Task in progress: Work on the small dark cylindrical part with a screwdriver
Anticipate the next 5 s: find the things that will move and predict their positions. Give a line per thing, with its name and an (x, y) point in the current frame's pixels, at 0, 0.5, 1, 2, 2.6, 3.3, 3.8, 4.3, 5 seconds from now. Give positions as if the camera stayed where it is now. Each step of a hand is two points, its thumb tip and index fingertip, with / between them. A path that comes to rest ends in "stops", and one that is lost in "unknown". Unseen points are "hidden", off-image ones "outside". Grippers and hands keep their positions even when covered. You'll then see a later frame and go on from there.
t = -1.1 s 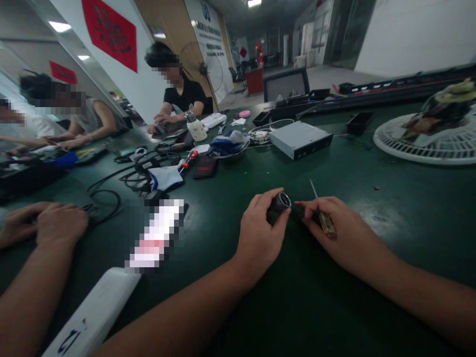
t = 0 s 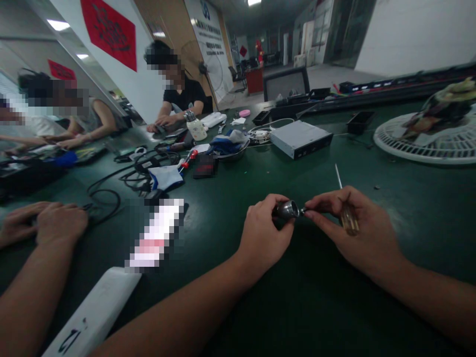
dark cylindrical part with metal rim: (285, 211) (288, 219) (293, 224) (290, 219) (288, 221) (288, 221) (288, 221) stops
screwdriver with clear amber handle: (345, 206) (340, 206) (332, 207) (332, 208) (335, 213) (339, 214) (341, 214) (339, 215) (336, 214)
small dark round insert: (302, 211) (304, 217) (306, 223) (303, 218) hidden hidden hidden hidden hidden
left hand: (291, 219)/(290, 206) (295, 224)/(298, 213) (297, 228)/(304, 219) (293, 225)/(298, 214) stops
right hand: (310, 212)/(333, 214) (308, 215)/(331, 216) (307, 220)/(322, 216) (309, 217)/(317, 213) (303, 224)/(327, 221) (305, 226)/(330, 222) (305, 223)/(332, 221) (305, 225)/(331, 223) (309, 219)/(323, 222)

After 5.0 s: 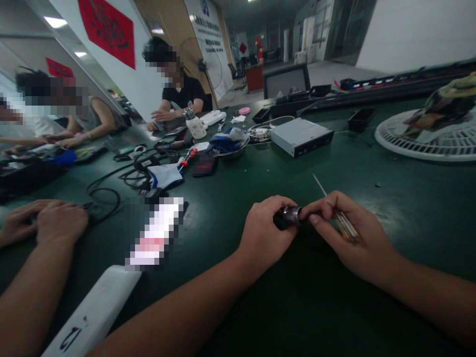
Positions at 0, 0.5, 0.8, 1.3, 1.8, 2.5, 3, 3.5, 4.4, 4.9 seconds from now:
screwdriver with clear amber handle: (336, 212) (345, 218) (343, 218) (342, 218) (340, 217) (344, 217) (345, 219) (346, 226) (347, 221) (344, 219)
left hand: (294, 224)/(297, 213) (286, 214)/(285, 203) (287, 215)/(286, 204) (288, 215)/(288, 206) stops
right hand: (310, 217)/(324, 221) (359, 198)/(316, 220) (343, 197)/(315, 221) (342, 197)/(316, 221) (330, 202)/(315, 222) (330, 201)/(321, 225) (334, 201)/(321, 226) (340, 202)/(330, 235) (339, 199)/(330, 230) (336, 200)/(324, 228)

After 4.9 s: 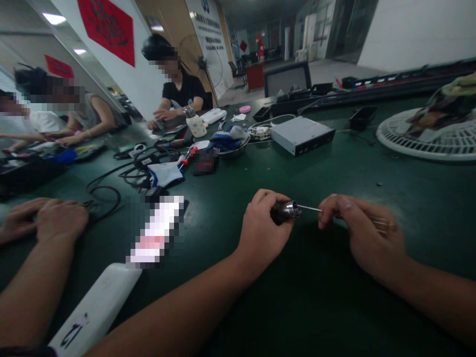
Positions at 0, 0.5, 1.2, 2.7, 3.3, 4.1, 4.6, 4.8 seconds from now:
screwdriver with clear amber handle: (347, 217) (346, 217) (343, 216) (339, 206) (345, 205) (339, 207) (341, 202) (353, 212)
small dark round insert: hidden hidden hidden (302, 223) (307, 207) (306, 213) (298, 206) hidden
left hand: (289, 216)/(290, 205) (290, 216)/(290, 205) (289, 217)/(290, 206) (285, 213)/(289, 200) (295, 214)/(297, 202) (299, 220)/(304, 209) (296, 214)/(296, 203) (291, 213)/(292, 200)
right hand: (338, 198)/(326, 226) (335, 198)/(326, 228) (328, 199)/(322, 227) (316, 203)/(317, 212) (311, 209)/(326, 209) (306, 213)/(321, 212) (320, 196)/(314, 200) (349, 192)/(319, 208)

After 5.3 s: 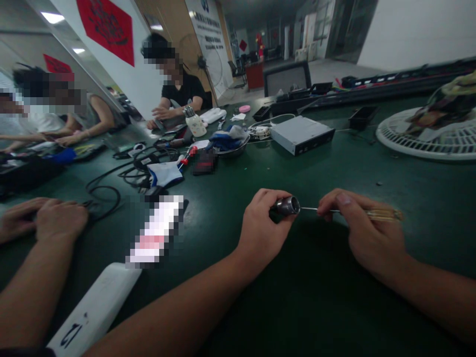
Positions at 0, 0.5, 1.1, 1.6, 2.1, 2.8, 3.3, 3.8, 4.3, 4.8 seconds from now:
screwdriver with clear amber handle: (350, 212) (348, 212) (347, 211) (343, 212) (343, 211) (344, 209) (346, 206) (320, 207) (335, 203) (343, 202)
small dark round insert: hidden hidden hidden hidden hidden (297, 210) (310, 212) (302, 206) stops
right hand: (334, 195)/(319, 214) (332, 194)/(317, 213) (331, 193)/(319, 215) (326, 196)/(317, 216) (325, 190)/(317, 216) (325, 191)/(316, 216) (330, 188)/(317, 207) (311, 217)/(307, 216) (315, 214)/(326, 212) (310, 210)/(333, 211)

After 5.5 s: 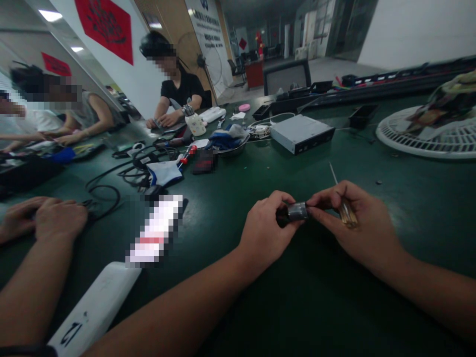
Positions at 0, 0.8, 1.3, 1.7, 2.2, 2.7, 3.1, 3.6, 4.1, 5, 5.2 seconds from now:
dark cylindrical part with metal rim: (291, 213) (293, 216) (283, 206) (281, 209) (282, 210) (282, 210) (281, 209) (283, 211) (284, 210) (268, 188) (267, 190)
screwdriver with clear amber handle: (343, 200) (343, 200) (336, 199) (338, 215) (339, 219) (338, 216) (334, 213) (340, 215) (340, 216) (318, 215) (319, 212)
small dark round insert: (307, 209) (307, 215) hidden hidden hidden hidden hidden (293, 209) (298, 213) (307, 227) (308, 225)
left hand: (300, 222)/(295, 208) (300, 221)/(297, 209) (286, 213)/(288, 199) (280, 216)/(288, 204) (282, 216)/(290, 204) (282, 214)/(289, 204) (282, 214)/(289, 204) (287, 215)/(291, 202) (284, 215)/(292, 203) (273, 191)/(270, 178) (273, 189)/(271, 183)
right hand: (311, 207)/(335, 209) (309, 212)/(335, 208) (351, 186)/(325, 190) (357, 195)/(320, 219) (337, 195)/(317, 223) (330, 194)/(315, 220) (324, 193)/(314, 216) (331, 192)/(318, 217) (337, 187)/(321, 218) (301, 231)/(306, 224) (309, 227)/(310, 223)

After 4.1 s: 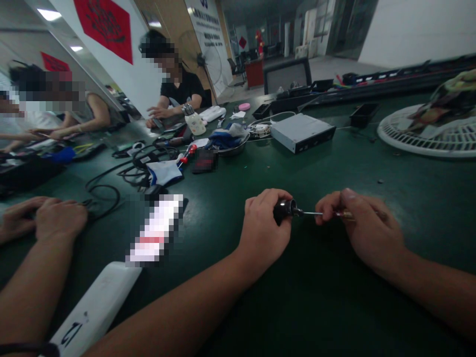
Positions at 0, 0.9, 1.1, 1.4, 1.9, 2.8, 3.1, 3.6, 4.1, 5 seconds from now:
dark cylindrical part with metal rim: (284, 209) (269, 187) (267, 189) (274, 194) (283, 215) (286, 212) (288, 212) (286, 212) (289, 215) (281, 203)
screwdriver with clear amber handle: (342, 215) (319, 214) (321, 211) (327, 203) (334, 196) (326, 203) (323, 203) (336, 196) (335, 196) (361, 211)
small dark round insert: (299, 212) (308, 227) (309, 224) (310, 220) (311, 213) (304, 213) (306, 212) (302, 211) (303, 213) (289, 200)
left hand: (285, 215)/(292, 202) (274, 190)/(270, 176) (273, 188)/(271, 181) (284, 195)/(270, 180) (286, 215)/(285, 191) (289, 216)/(292, 207) (289, 217)/(293, 208) (291, 216)/(293, 208) (298, 220)/(302, 211) (288, 209)/(289, 195)
right hand: (340, 186)/(322, 217) (302, 231)/(307, 224) (310, 226)/(311, 222) (316, 222)/(316, 213) (312, 216)/(325, 210) (310, 220)/(318, 214) (309, 222)/(314, 217) (308, 211)/(328, 210) (305, 210)/(327, 208) (353, 201)/(332, 211)

